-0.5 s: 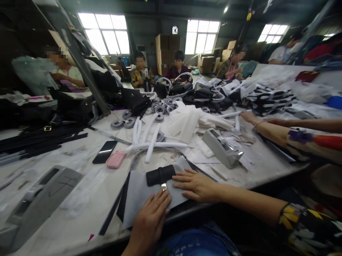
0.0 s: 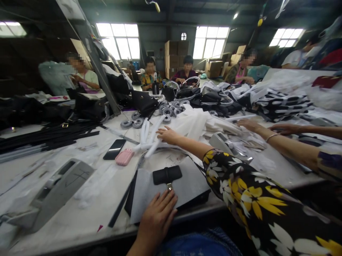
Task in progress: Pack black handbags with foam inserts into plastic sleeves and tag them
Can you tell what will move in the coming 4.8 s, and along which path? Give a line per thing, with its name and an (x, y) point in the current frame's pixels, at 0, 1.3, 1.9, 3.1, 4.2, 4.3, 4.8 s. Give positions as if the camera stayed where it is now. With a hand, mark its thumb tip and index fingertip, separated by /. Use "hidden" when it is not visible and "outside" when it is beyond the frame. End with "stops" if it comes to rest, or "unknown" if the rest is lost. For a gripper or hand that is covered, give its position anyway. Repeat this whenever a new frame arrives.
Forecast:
white foam tube: (154, 144) (180, 224) (172, 226) hidden hidden hidden hidden
white rectangular foam pad: hidden hidden hidden (200, 126) (162, 189) (164, 194) (166, 195)
right hand: (163, 140)/(157, 139) (195, 222)/(185, 216) (179, 219)/(174, 216) (197, 124)/(200, 121) (173, 201)/(164, 185) (173, 202)/(164, 188) (173, 200)/(165, 190)

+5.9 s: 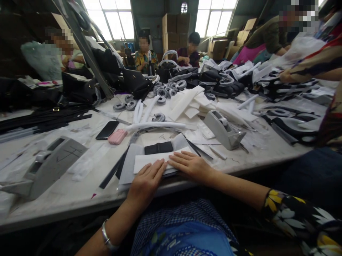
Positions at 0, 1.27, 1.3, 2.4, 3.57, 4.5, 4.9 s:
black handbag with white cover sheet: (157, 159) (155, 158) (154, 159) (150, 153) (147, 146) (147, 144) (143, 139)
white foam tube: hidden (144, 185) (143, 185) (156, 155) (148, 148) (146, 146) (141, 142)
white rectangular foam pad: (159, 163) (162, 159) (161, 161) (150, 147) (143, 134) (140, 134) (135, 128)
translucent wrapping strip: hidden hidden hidden hidden (185, 132) (174, 136) (169, 138)
left hand: (160, 175)/(167, 163) (156, 175)/(169, 164) (156, 175)/(169, 164) (149, 163)/(152, 150) (143, 158)/(139, 141) (142, 157)/(135, 141) (139, 155)/(128, 139)
right hand: (177, 173)/(168, 163) (188, 174)/(193, 172) (186, 173)/(192, 171) (189, 150)/(186, 145) (180, 126)/(177, 126) unknown

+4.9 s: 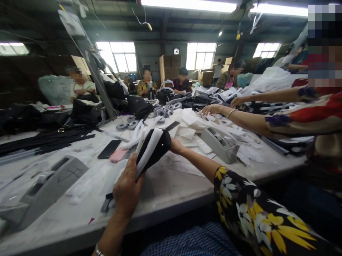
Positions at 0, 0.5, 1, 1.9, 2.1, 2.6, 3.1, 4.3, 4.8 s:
black handbag with white cover sheet: (145, 155) (150, 159) (149, 160) (149, 166) (149, 169) (152, 180) stops
white foam tube: (145, 156) (150, 159) (152, 160) (159, 165) (163, 171) (157, 200) (156, 199) (131, 211) (131, 211)
white rectangular foam pad: (141, 144) (146, 146) (148, 148) (148, 157) (153, 162) (156, 182) stops
translucent wrapping strip: (170, 153) (173, 181) (170, 190) (168, 207) (168, 207) hidden hidden (163, 147) (172, 154)
left hand: (143, 170)/(134, 154) (146, 170)/(142, 153) (147, 171)/(145, 154) (150, 176)/(152, 160) (153, 179)/(158, 165) (155, 199)/(166, 187) (161, 196)/(166, 183) (157, 193)/(170, 182) (157, 194)/(170, 183)
right hand: (164, 146)/(163, 140) (179, 178)/(178, 176) (174, 177)/(173, 174) (172, 188)/(165, 180) (176, 183)/(165, 178) (180, 192)/(170, 176) (178, 191)/(170, 178) (163, 154)/(167, 153) (167, 149)/(167, 150)

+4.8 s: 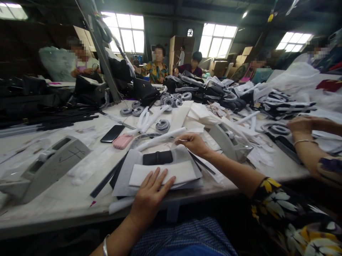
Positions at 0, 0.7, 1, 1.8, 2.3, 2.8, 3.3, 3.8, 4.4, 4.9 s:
translucent wrapping strip: (181, 148) (181, 163) (180, 167) (186, 181) (181, 175) (182, 179) (183, 189) (189, 206) (188, 197) (188, 194)
left hand: (161, 187)/(175, 178) (162, 187)/(174, 177) (162, 187)/(173, 177) (164, 189)/(178, 179) (162, 189)/(178, 179) (163, 189)/(178, 179) (162, 189)/(178, 178) (164, 189)/(178, 178) (165, 190)/(178, 178) (179, 189)/(180, 178)
right hand: (175, 141)/(175, 142) (195, 183)/(179, 180) (192, 194)/(178, 188) (191, 203)/(185, 194) (170, 159)/(172, 157) (191, 176)/(183, 170) (180, 211)/(174, 211) (196, 248)/(189, 236) (191, 195)/(184, 195) (191, 199)/(187, 192)

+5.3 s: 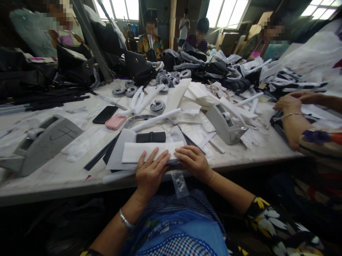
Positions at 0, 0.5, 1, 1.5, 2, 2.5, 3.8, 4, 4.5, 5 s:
translucent wrapping strip: (176, 167) (178, 168) (176, 163) (176, 185) (172, 151) stops
piece of clear tape: hidden hidden hidden hidden hidden hidden (241, 116) (252, 121) (247, 139) (241, 146)
right hand: (179, 161)/(175, 154) (181, 161)/(176, 155) (183, 180)/(172, 178) (182, 187)/(172, 186) (174, 148)/(170, 150) (170, 146)/(172, 144) (239, 110)/(237, 117) (257, 112)/(251, 119) (246, 137)/(246, 142) (249, 149)/(239, 150)

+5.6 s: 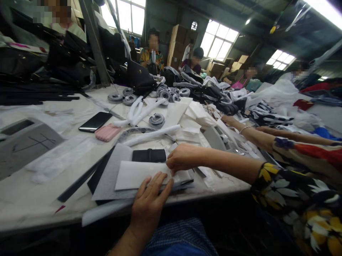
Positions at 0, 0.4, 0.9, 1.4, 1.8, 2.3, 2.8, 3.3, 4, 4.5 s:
black handbag with white cover sheet: (142, 173) (142, 173) (142, 173) (142, 173) (147, 169) (149, 167) (147, 159) (143, 152) (138, 144) (139, 139)
white foam tube: (124, 206) (124, 206) (124, 206) (124, 206) (142, 191) (145, 187) (148, 177) (143, 169) (135, 155) (133, 153)
white rectangular foam pad: (150, 175) (150, 175) (150, 175) (150, 175) (152, 174) (156, 172) (154, 161) (150, 149) (141, 134) (139, 131)
translucent wrapping strip: (172, 174) (172, 174) (172, 174) (172, 174) (171, 172) (171, 169) (170, 154) (166, 144) (157, 133) (156, 128)
translucent wrapping strip: hidden hidden hidden hidden hidden hidden hidden hidden (175, 150) (155, 156)
left hand: (165, 189)/(173, 181) (166, 190)/(174, 181) (166, 191)/(174, 181) (168, 190)/(174, 182) (125, 195)/(145, 180) (123, 192)/(136, 179) (125, 192)/(132, 177) (123, 184)/(130, 173) (121, 175)/(120, 159) (119, 172)/(117, 156)
right hand: (173, 171)/(174, 169) (168, 169)/(169, 160) (167, 158)/(166, 152) (170, 178)/(162, 169) (171, 179)/(161, 169) (164, 208)/(161, 204) (151, 229)/(151, 214) (157, 193)/(154, 189) (175, 160)/(175, 158) (154, 143)/(155, 136)

